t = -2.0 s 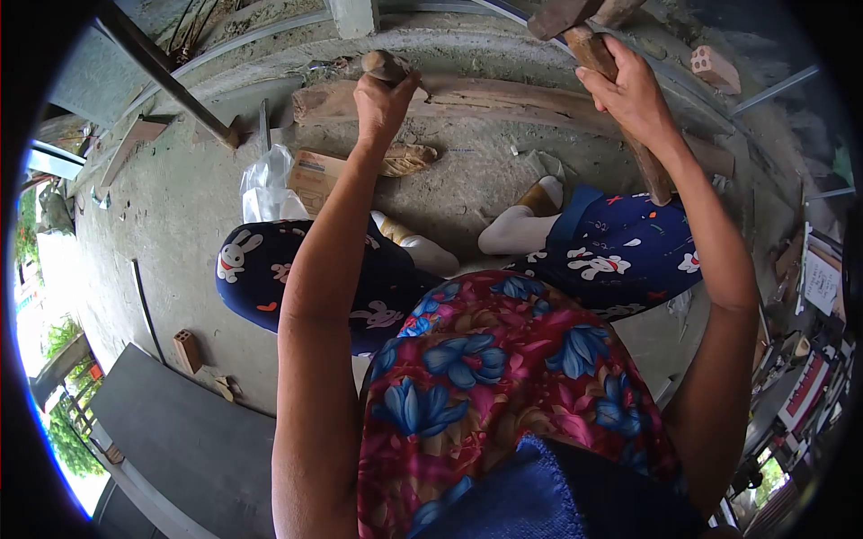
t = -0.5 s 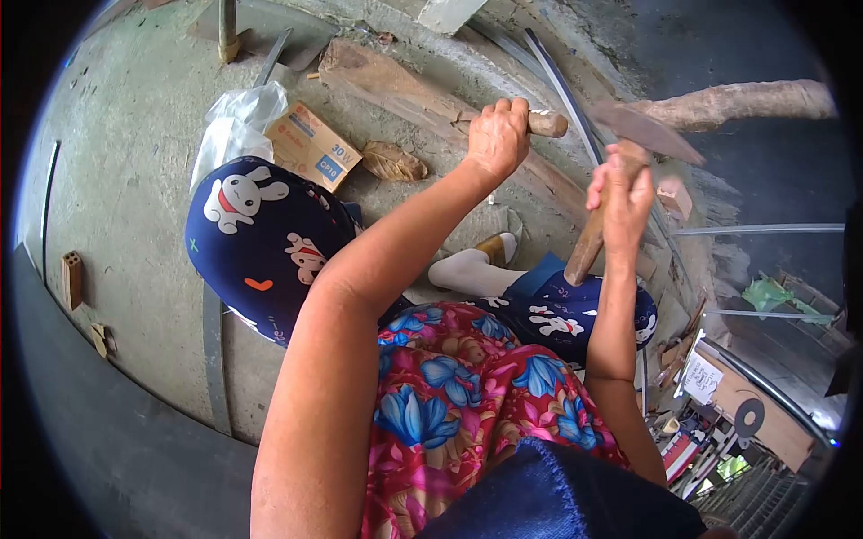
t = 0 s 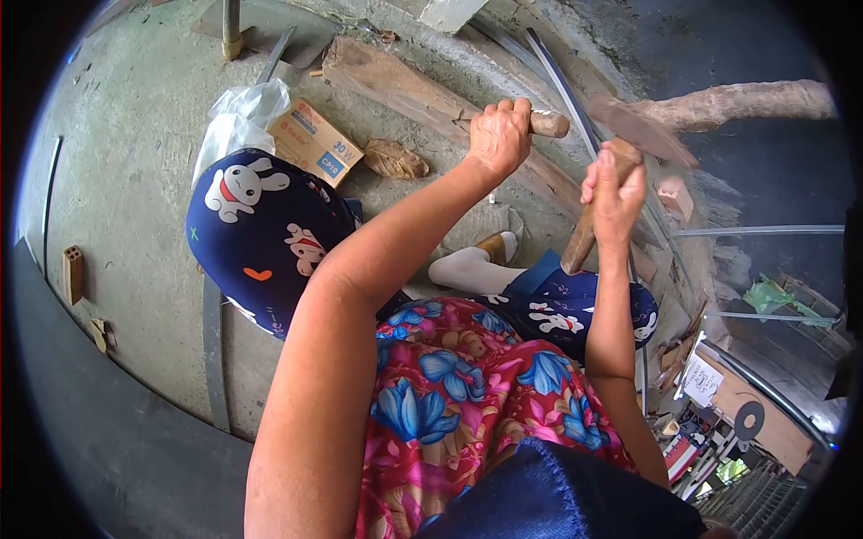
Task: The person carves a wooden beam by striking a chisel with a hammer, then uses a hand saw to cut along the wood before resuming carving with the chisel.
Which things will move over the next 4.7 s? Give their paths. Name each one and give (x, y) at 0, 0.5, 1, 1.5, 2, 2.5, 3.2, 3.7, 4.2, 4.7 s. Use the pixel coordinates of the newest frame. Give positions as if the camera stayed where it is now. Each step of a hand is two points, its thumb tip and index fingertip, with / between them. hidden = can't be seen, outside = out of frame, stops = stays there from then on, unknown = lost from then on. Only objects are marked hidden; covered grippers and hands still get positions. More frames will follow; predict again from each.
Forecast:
wooden-handled chisel: (520, 121) (540, 140) (529, 130) (531, 132) (538, 131) stops
wooden-handled hammer: (614, 172) (636, 181) (625, 187) (625, 188) (628, 203) (606, 194) (652, 217) (657, 224) (644, 218) (662, 233)
left hand: (521, 127)/(517, 114) (543, 141)/(544, 132) (531, 132)/(530, 121) (536, 136)/(535, 123) (540, 140)/(540, 123) (541, 141)/(541, 126) (541, 146)/(542, 128) (542, 146)/(542, 135) (543, 146)/(546, 130) (543, 146)/(546, 128)
right hand: (605, 150)/(604, 148) (632, 162)/(625, 156) (619, 166)/(615, 162) (620, 170)/(615, 165) (631, 181)/(625, 183) (598, 175)/(597, 177) (653, 191)/(654, 186) (663, 203)/(661, 195) (647, 201)/(643, 191) (673, 216)/(670, 203)

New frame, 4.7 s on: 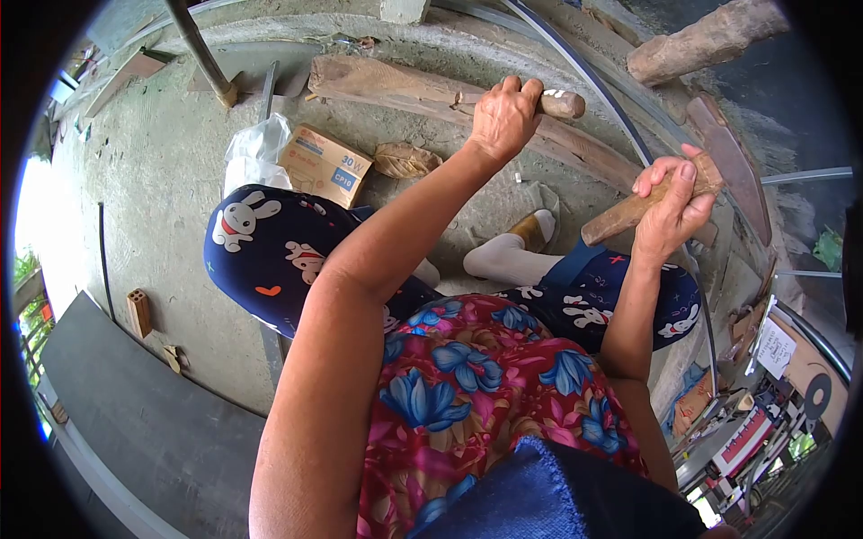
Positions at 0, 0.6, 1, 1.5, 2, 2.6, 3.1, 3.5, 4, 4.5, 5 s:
wooden-handled chisel: (529, 101) (527, 97) (524, 91) (527, 93) (524, 93) (519, 90) (516, 87) (518, 87) (535, 107) (529, 99) (524, 95)
wooden-handled hammer: (678, 186) (642, 161) (652, 160) (644, 157) (636, 159) (642, 160) (659, 158) (627, 144) (615, 143) (633, 152) (632, 152)
left hand: (537, 112)/(533, 91) (538, 109)/(531, 88) (537, 103)/(527, 85) (539, 105)/(532, 83) (538, 104)/(529, 86) (534, 101)/(524, 79) (531, 97)/(520, 77) (532, 96)/(519, 79) (541, 109)/(538, 100) (540, 106)/(533, 93) (536, 105)/(529, 87)
right hand: (686, 161)/(682, 145) (638, 130)/(634, 128) (645, 125)/(634, 127) (645, 129)/(631, 129) (640, 133)/(628, 131) (643, 133)/(633, 127) (673, 117)/(657, 108) (632, 111)/(619, 111) (610, 116)/(603, 123) (632, 127)/(621, 124) (632, 126)/(621, 125)

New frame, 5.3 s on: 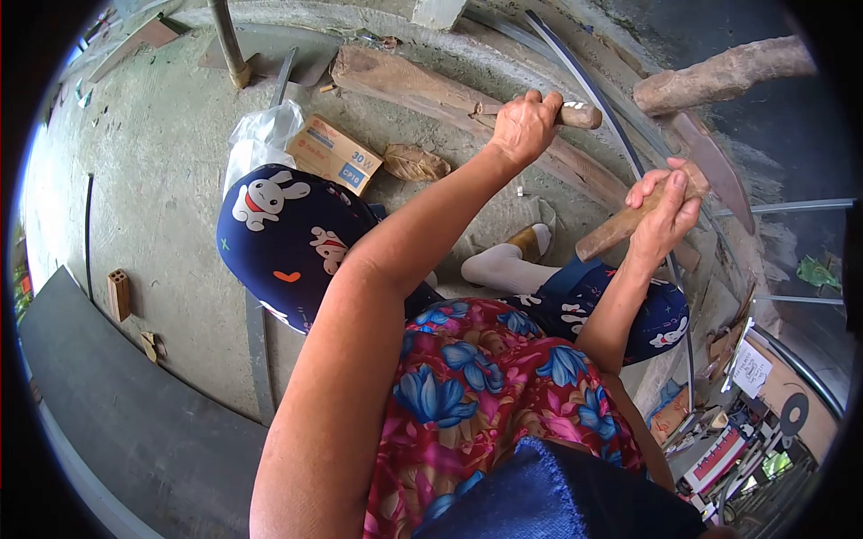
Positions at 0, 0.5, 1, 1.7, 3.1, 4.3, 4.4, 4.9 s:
wooden-handled chisel: (545, 112) (545, 109) (546, 112) (548, 119) (544, 112) (547, 119) (550, 129) (549, 120)
wooden-handled hammer: (669, 194) (669, 192) (659, 188) (638, 177) (655, 193) (619, 173) (609, 172) (638, 183)
left hand: (555, 124)/(551, 106) (556, 121)/(549, 102) (556, 124)/(551, 105) (557, 129)/(555, 112) (553, 126)/(550, 106) (552, 121)/(555, 114) stops
right hand: (682, 171)/(670, 160) (681, 167)/(665, 156) (669, 165)/(656, 159) (643, 152)/(630, 154) (671, 165)/(654, 160) (611, 146)/(605, 158) (605, 144)/(601, 157) (645, 157)/(632, 154)

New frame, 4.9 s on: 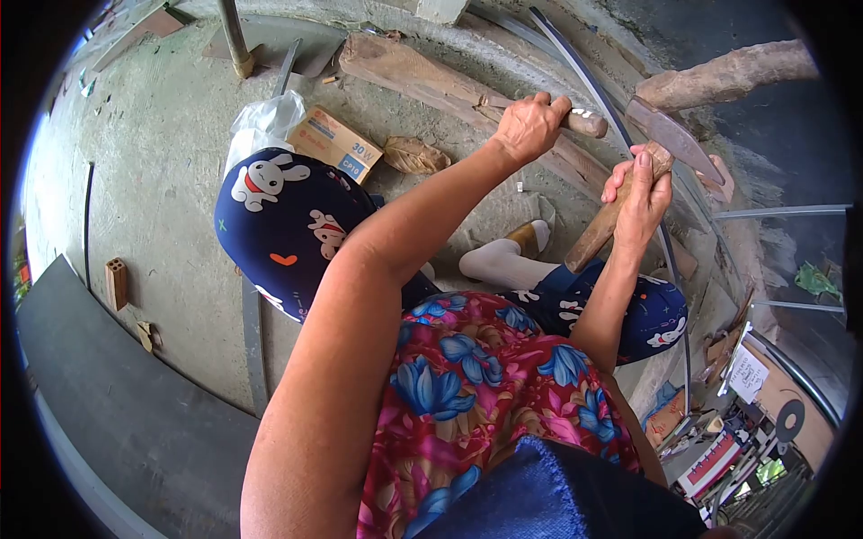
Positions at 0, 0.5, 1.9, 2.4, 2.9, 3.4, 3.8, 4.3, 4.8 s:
wooden-handled hammer: (638, 178) (642, 179) (614, 171) (641, 177) stops
right hand: (646, 152)/(633, 149) (650, 154)/(637, 148) (603, 148)/(604, 157) (638, 151)/(633, 158) (641, 152)/(635, 161) (641, 152)/(635, 159) (646, 153)/(636, 153) stops

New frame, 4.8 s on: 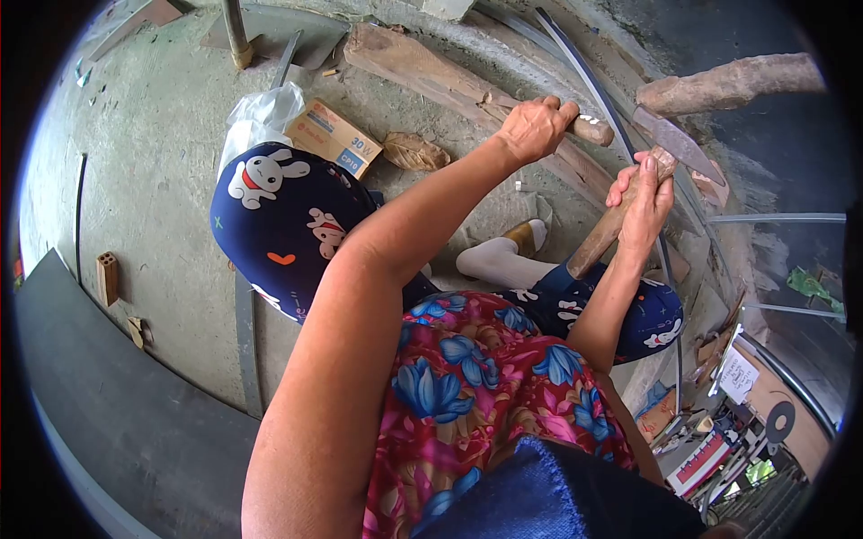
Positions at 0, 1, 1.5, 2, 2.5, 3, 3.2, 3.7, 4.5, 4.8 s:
wooden-handled chisel: (557, 119) (551, 104) (548, 110) (553, 112) (542, 95) (523, 62) (520, 63) (516, 67) (523, 71) (530, 73)
wooden-handled hammer: (641, 182) (629, 177) (617, 168) (641, 185) (647, 183) (640, 166) (638, 170) (643, 177) (645, 178) (647, 171)
left hand: (565, 130)/(566, 112) (559, 119)/(556, 99) (558, 124)/(558, 106) (561, 124)/(560, 106) (555, 109)/(549, 87) (546, 81)/(527, 56) (539, 80)/(524, 60) (533, 87)/(516, 73) (538, 91)/(522, 72) (542, 94)/(529, 72)
right hand: (652, 157)/(638, 155) (639, 152)/(625, 153) (620, 150)/(609, 155) (652, 160)/(638, 159) (659, 156)/(642, 152) (643, 142)/(628, 139) (638, 143)/(625, 143) (645, 150)/(629, 152) (647, 153)/(633, 156) (646, 143)/(630, 148)

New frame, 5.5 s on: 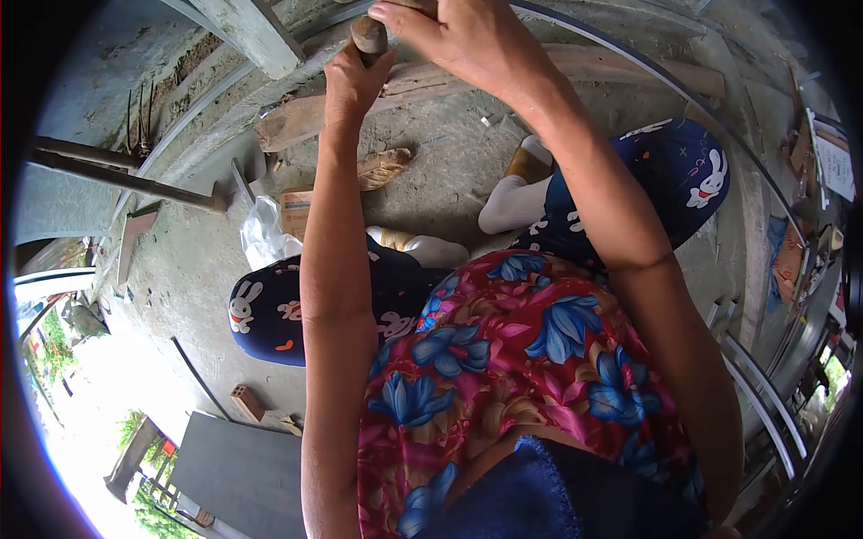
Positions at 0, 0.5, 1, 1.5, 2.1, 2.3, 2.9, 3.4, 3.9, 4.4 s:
wooden-handled chisel: (371, 49) (379, 48) (397, 47) (393, 43) (327, 79) (331, 78) (327, 87) stops
wooden-handled hammer: (418, 7) (412, 12) (424, 10) (439, 10) (548, 66) (542, 62) (484, 51) (206, 101) (269, 103) (229, 89)
left hand: (393, 52)/(374, 52) (404, 55)/(383, 44) (416, 55)/(401, 40) (414, 51)/(393, 41) (338, 71)/(334, 66) (343, 70)/(341, 64) (341, 77)/(340, 72) (334, 79)/(336, 78) (345, 81)/(326, 68) (335, 84)/(331, 82)
right hand: (379, 9)/outside (397, 22)/(429, 15) (421, 25)/(446, 18) (426, 12)/(456, 9) outside outside (416, 9)/(444, 14) (191, 132)/(194, 87) (269, 127)/(283, 89) (223, 110)/(227, 75)

